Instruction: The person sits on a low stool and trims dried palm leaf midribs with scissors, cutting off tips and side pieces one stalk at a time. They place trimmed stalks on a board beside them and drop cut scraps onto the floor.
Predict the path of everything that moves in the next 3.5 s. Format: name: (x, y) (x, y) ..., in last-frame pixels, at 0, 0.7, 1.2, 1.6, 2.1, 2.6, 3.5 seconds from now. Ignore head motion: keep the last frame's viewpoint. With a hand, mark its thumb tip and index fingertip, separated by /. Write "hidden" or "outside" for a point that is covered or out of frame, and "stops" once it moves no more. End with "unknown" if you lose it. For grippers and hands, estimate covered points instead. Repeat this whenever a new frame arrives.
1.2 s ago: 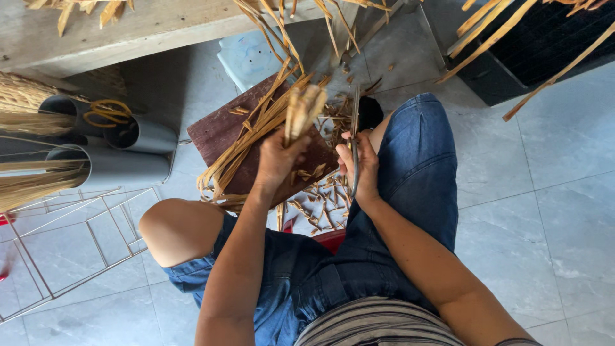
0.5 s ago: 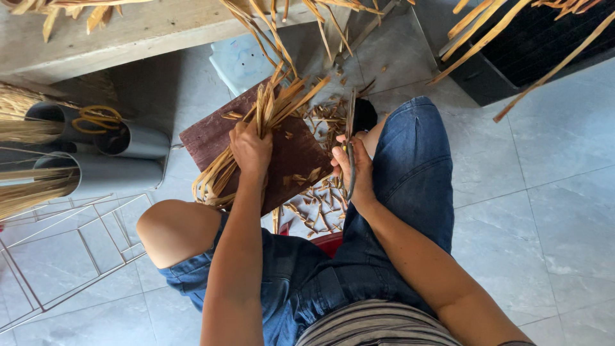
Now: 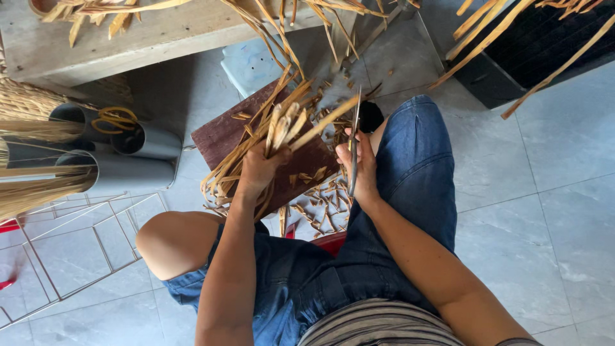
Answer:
metal scissors: (354, 142) (343, 144) (348, 144) (350, 142) (346, 142) (341, 144) (351, 139)
bunch of dried palm stalks: (280, 133) (314, 138) (315, 141) (259, 109) (261, 109) (282, 137) (317, 148)
left hand: (288, 150)/(286, 150) (314, 155)/(318, 150) (316, 157)/(320, 154) (270, 121)/(262, 122) (268, 122)/(258, 121) (292, 158)/(293, 155) (322, 166)/(321, 159)
right hand: (339, 148)/(347, 131) (327, 155)/(345, 131) (333, 152)/(339, 139) (335, 147)/(339, 138) (333, 146)/(335, 137) (329, 153)/(333, 135) (330, 152)/(340, 133)

